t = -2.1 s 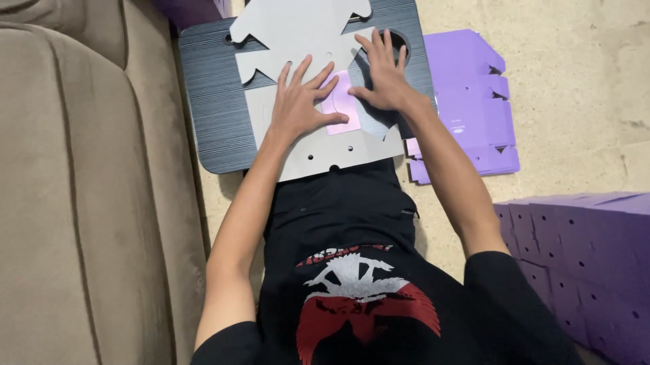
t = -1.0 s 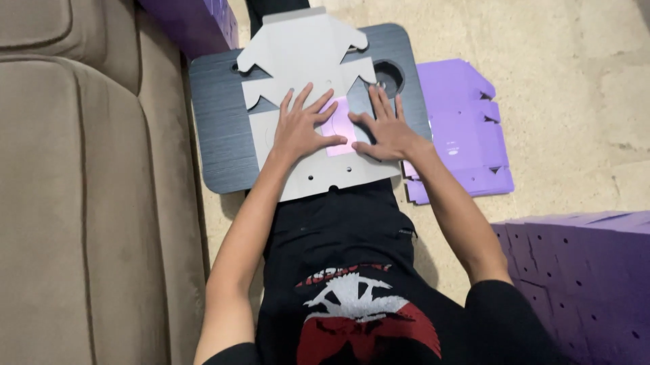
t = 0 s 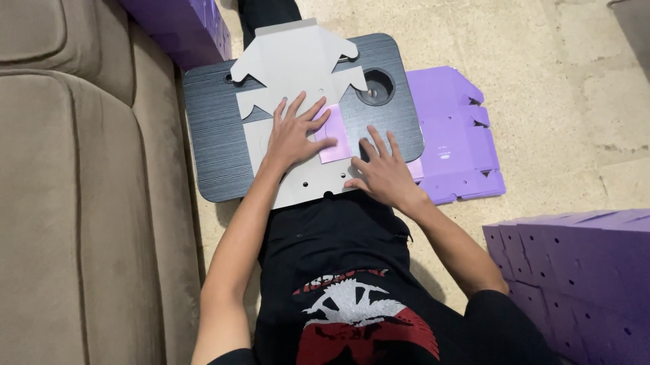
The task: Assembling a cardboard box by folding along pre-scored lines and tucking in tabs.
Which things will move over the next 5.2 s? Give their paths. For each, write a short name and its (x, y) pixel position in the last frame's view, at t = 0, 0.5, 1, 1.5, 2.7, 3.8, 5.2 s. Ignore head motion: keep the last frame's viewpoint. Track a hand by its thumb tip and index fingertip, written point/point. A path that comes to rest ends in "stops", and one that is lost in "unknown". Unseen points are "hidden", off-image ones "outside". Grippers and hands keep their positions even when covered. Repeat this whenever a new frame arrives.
left hand: (341, 144)/(331, 113) (309, 111)/(320, 97) (272, 149)/(240, 141) (298, 151)/(301, 135) (296, 161)/(291, 129) (295, 170)/(292, 126) (294, 171)/(286, 124)
right hand: (342, 186)/(357, 165) (302, 161)/(304, 137) (306, 154)/(319, 122) (310, 152)/(312, 114) (303, 156)/(306, 132) stops

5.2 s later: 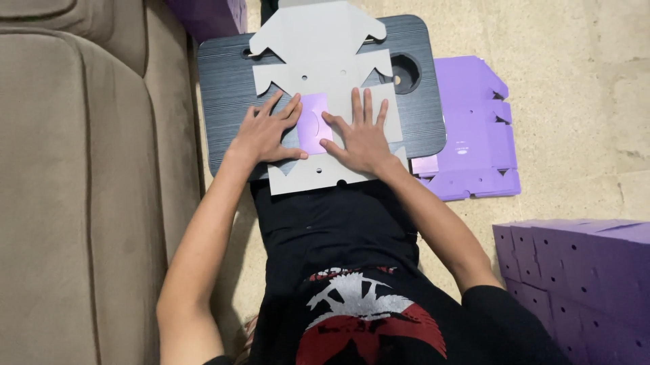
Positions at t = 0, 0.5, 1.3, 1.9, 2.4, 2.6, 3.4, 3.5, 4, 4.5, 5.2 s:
left hand: (307, 158)/(301, 107) (312, 144)/(302, 106) (323, 164)/(309, 140) (313, 189)/(322, 154) (311, 140)/(322, 121) (308, 137)/(322, 115) (312, 140)/(320, 130) (312, 142)/(319, 130) (315, 155)/(319, 129) stops
right hand: (318, 140)/(324, 115) (318, 140)/(324, 114) (348, 134)/(341, 112) (335, 170)/(339, 148) (355, 133)/(343, 124) (351, 132)/(339, 120) (302, 182)/(301, 155) (305, 178)/(303, 156) (363, 164)/(358, 154) (329, 172)/(320, 152) (321, 180)/(313, 156)

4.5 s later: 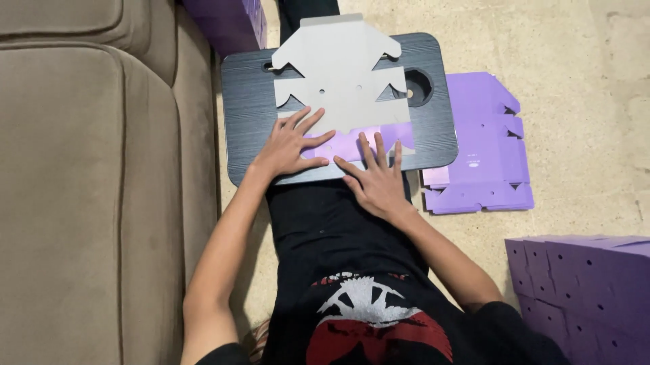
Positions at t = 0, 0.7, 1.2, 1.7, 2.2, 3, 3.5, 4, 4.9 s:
gray and purple cardboard box blank: (341, 100) (341, 101) (341, 100) (343, 100) (342, 100) (345, 97) (393, 107) (386, 118) (384, 129)
left hand: (330, 164)/(335, 136) (330, 164)/(334, 138) (329, 165)/(334, 137) (331, 166)/(335, 136) (330, 166)/(334, 136) (355, 154)/(350, 103) (346, 160)/(354, 165) (299, 184)/(310, 171) (302, 159)/(306, 147)
right hand: (343, 178)/(335, 159) (335, 186)/(328, 163) (378, 174)/(367, 158) (336, 184)/(332, 158) (380, 174)/(371, 157) (397, 153)/(404, 136) (434, 132)/(431, 124) (335, 158)/(335, 131) (325, 159)/(320, 138)

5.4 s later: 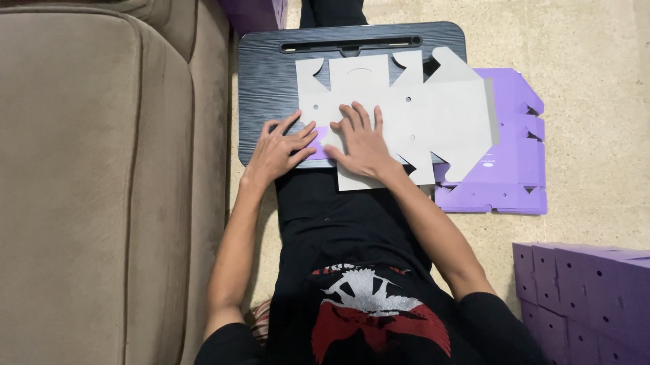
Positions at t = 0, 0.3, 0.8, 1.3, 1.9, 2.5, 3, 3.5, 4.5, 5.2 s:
left hand: (316, 151)/(320, 134) (316, 160)/(318, 135) (313, 157)/(317, 134) (311, 157)/(315, 135) (312, 158)/(315, 134) (330, 66)/(323, 64) (315, 49)/(305, 60) (318, 108)/(298, 76) (315, 109)/(295, 87) (314, 108)/(294, 87)
right hand: (324, 148)/(334, 128) (313, 154)/(332, 115) (318, 153)/(335, 107) (323, 156)/(338, 101) (322, 154)/(337, 107) (321, 168)/(334, 105) (318, 167)/(329, 102) (316, 164)/(327, 101) (317, 86)/(342, 48) (312, 81)/(339, 43)

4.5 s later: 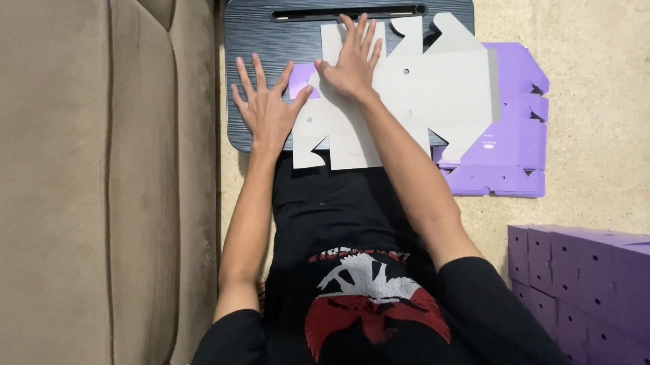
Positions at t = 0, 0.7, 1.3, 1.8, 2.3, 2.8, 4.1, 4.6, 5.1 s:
left hand: (311, 88)/(289, 62) (309, 87)/(288, 62) (312, 90)/(299, 67) (306, 84)/(296, 64) (305, 89)/(301, 62) (308, 88)/(303, 70) stops
right hand: (313, 62)/(340, 18) (307, 56)/(337, 13) (324, 60)/(337, 20) (321, 60)/(335, 22) (305, 57)/(335, 15) (318, 60)/(335, 17) (316, 56)/(338, 13) (314, 60)/(334, 11) (332, 66)/(338, 14)

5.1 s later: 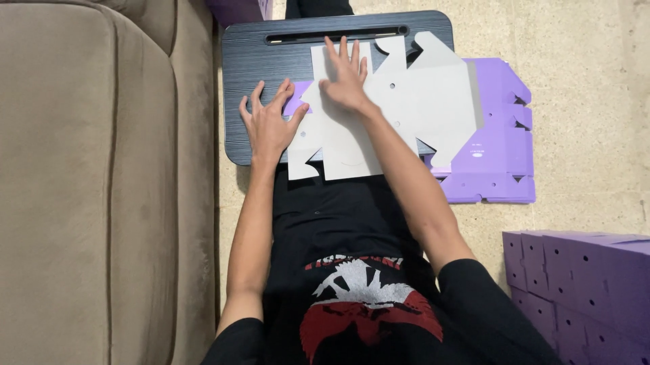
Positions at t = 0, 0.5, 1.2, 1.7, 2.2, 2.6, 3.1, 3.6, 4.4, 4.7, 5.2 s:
gray and purple cardboard box blank: (383, 106) (380, 106) (381, 108) (381, 107) (369, 101) (368, 98) (369, 97) (365, 94) stops
left hand: (308, 105)/(293, 89) (311, 133)/(293, 135) (318, 124)/(299, 95) (344, 183)/(351, 158) (326, 130)/(333, 113) (320, 111)/(322, 93) (340, 135)/(339, 128) (339, 128)/(336, 125) (337, 130)/(332, 128) (338, 128)/(336, 128) (338, 134)/(338, 119)
right hand: (322, 83)/(326, 37) (403, 140)/(398, 122) (367, 180)/(392, 146) (367, 188)/(391, 146) (372, 161)/(379, 137) (383, 164)/(379, 138) (389, 142)/(388, 131) (356, 124)/(350, 100) (349, 129)/(331, 109) (339, 139)/(333, 110) (353, 132)/(340, 115)

